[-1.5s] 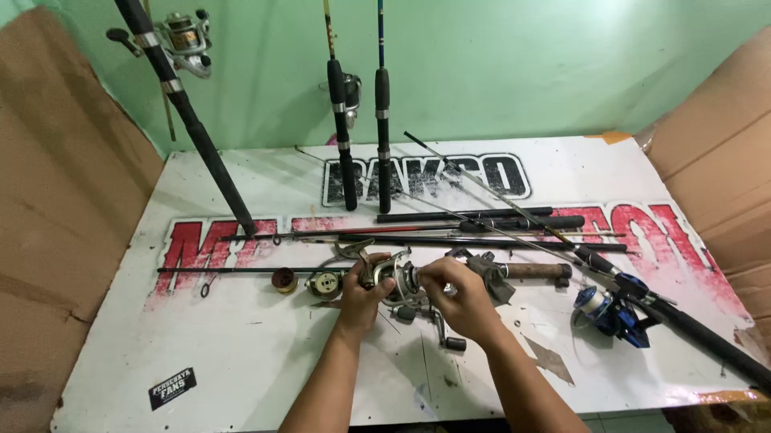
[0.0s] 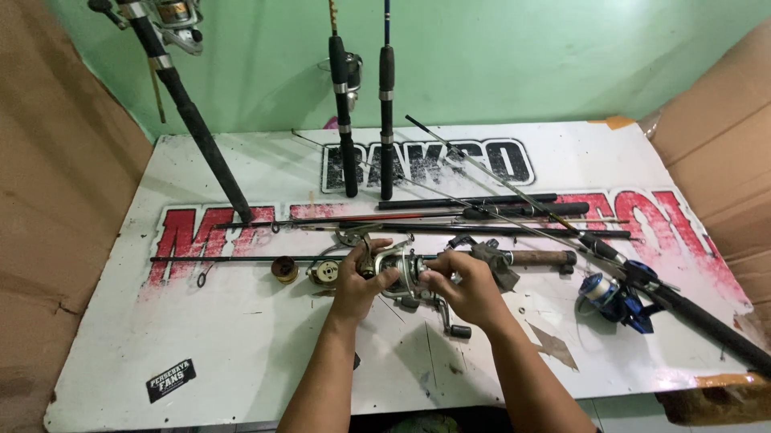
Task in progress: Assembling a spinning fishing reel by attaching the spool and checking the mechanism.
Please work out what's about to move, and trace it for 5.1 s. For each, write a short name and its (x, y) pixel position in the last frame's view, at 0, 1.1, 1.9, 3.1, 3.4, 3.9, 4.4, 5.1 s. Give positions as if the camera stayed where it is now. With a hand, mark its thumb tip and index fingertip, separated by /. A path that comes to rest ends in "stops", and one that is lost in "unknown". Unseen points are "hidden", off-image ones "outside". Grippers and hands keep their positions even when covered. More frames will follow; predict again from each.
left hand: (403, 271)/(393, 243) (407, 283)/(393, 250) (405, 283)/(394, 249) (409, 289)/(391, 253) (403, 279)/(390, 249) (415, 292)/(395, 257) (415, 292)/(395, 256) (406, 284)/(390, 243)
right hand: (423, 274)/(429, 275) (431, 271)/(436, 288) (433, 270)/(441, 288) (430, 272)/(437, 278) (435, 278)/(431, 269) (436, 274)/(439, 293) (435, 274)/(439, 287) (444, 277)/(443, 269)

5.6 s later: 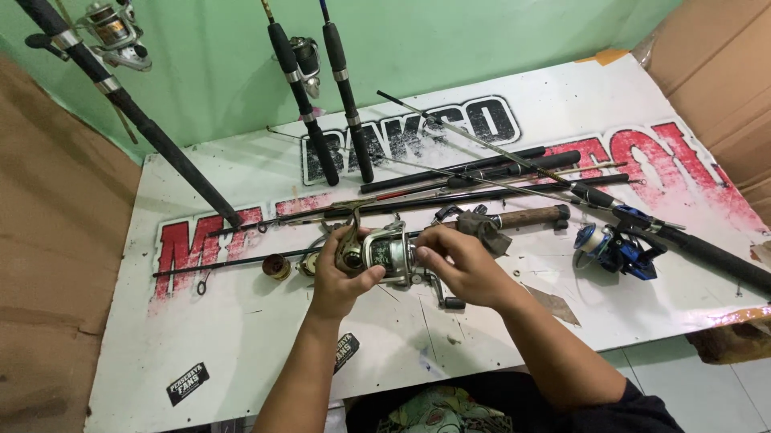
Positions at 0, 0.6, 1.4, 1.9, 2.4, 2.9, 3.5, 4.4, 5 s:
silver spinning fishing reel: (382, 255) (378, 256) (371, 255) (381, 257) (390, 244) (380, 240) (382, 239) stops
left hand: (386, 269)/(366, 233) (377, 268)/(360, 235) (377, 269)/(361, 235) (391, 278)/(368, 238) (398, 264)/(379, 220) (389, 251)/(374, 219) stops
right hand: (420, 251)/(415, 249) (414, 265)/(410, 248) (413, 259)/(402, 247) (416, 248)/(414, 247) (424, 244)/(428, 253) (418, 248)/(408, 234) (413, 242)/(415, 236) (418, 248)/(409, 237) (418, 241)/(421, 241)

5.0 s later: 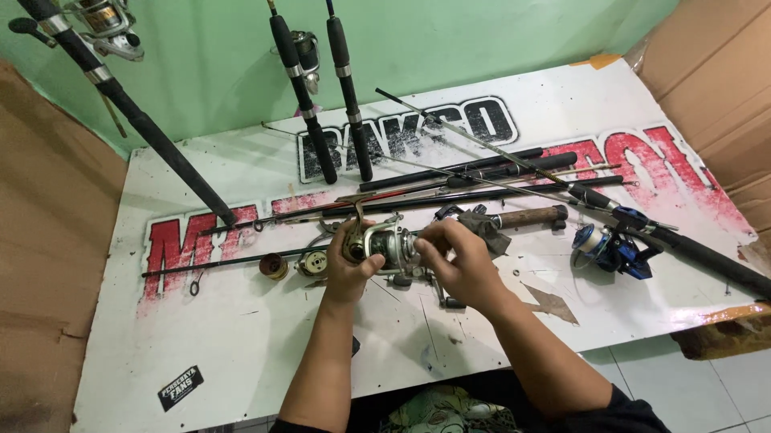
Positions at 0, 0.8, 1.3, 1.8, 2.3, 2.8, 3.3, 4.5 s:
left hand: (384, 255)/(369, 225) (387, 257)/(369, 226) (397, 264)/(375, 228) (396, 262)/(373, 229) (386, 261)/(364, 226) (378, 255)/(365, 225) (344, 223)/(378, 223) (356, 228)/(373, 218)
right hand: (415, 242)/(418, 242) (416, 246)/(407, 231) (422, 237)/(421, 248) (417, 240)/(416, 243) (417, 246)/(409, 236) (414, 250)/(407, 238) (418, 254)/(411, 248) (418, 243)/(413, 239)

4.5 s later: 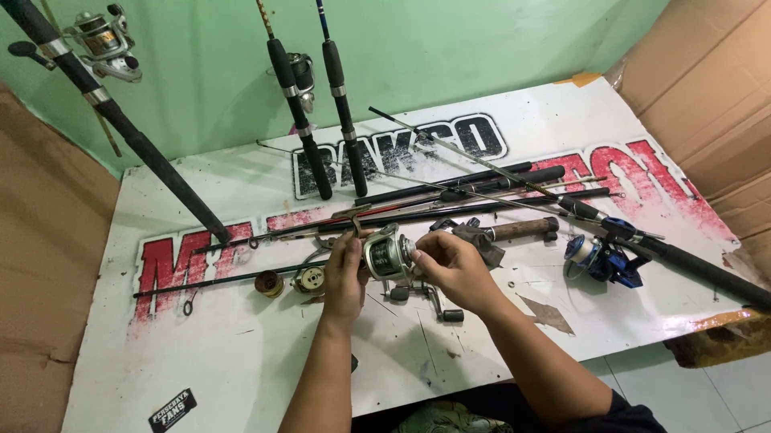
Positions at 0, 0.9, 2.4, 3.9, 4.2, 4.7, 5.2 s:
left hand: (354, 240)/(371, 231) (349, 242)/(368, 236) (348, 247)/(357, 237) (389, 264)/(372, 233) (387, 260)/(366, 231) (381, 259)/(368, 236) (389, 264)/(364, 234)

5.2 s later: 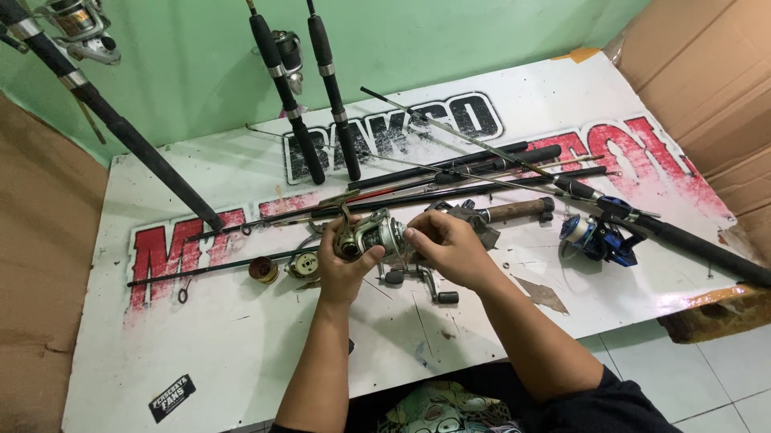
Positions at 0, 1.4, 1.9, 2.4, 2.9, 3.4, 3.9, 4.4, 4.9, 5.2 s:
left hand: (384, 249)/(358, 219) (331, 231)/(351, 220) (331, 234)/(350, 225) (334, 232)/(354, 224) (334, 232)/(354, 226) (331, 229)/(351, 229) (329, 234)/(347, 226) (324, 234)/(340, 231) (325, 229)/(348, 225) (327, 232)/(346, 228)
right hand: (411, 236)/(408, 233) (403, 240)/(401, 240) (410, 234)/(405, 226) (413, 238)/(406, 244) (406, 248)/(403, 237) (405, 238)/(402, 234) (406, 240)/(402, 234) (402, 242)/(401, 225) (402, 247)/(393, 248) (404, 244)/(397, 231)

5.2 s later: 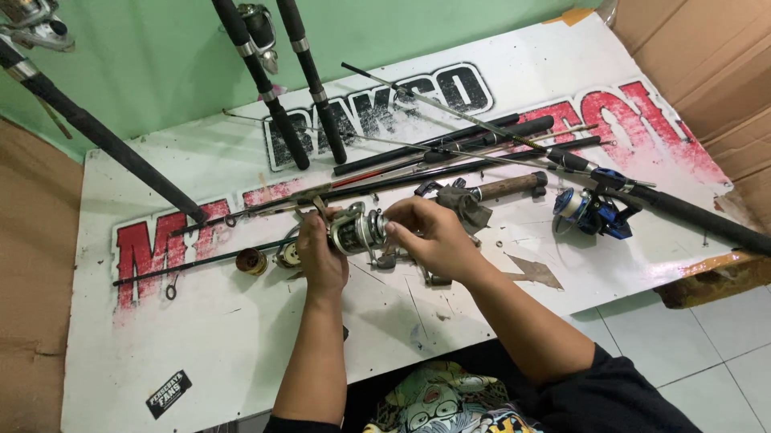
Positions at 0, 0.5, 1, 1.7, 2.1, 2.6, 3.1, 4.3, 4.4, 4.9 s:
left hand: (314, 219)/(334, 214) (319, 219)/(340, 210) (322, 216)/(342, 209) (318, 219)/(338, 211) (327, 223)/(342, 218) (322, 220)/(340, 210) (327, 228)/(340, 220) (316, 228)/(336, 222) (318, 226)/(337, 220) (319, 222)/(340, 216)
right hand: (393, 229)/(385, 216) (392, 231)/(382, 232) (395, 230)/(384, 237) (390, 234)/(380, 238) (395, 224)/(394, 224) (391, 229)/(376, 224) (392, 231)/(387, 222) (392, 233)/(386, 224) (389, 236)/(386, 227) (393, 232)/(383, 237)

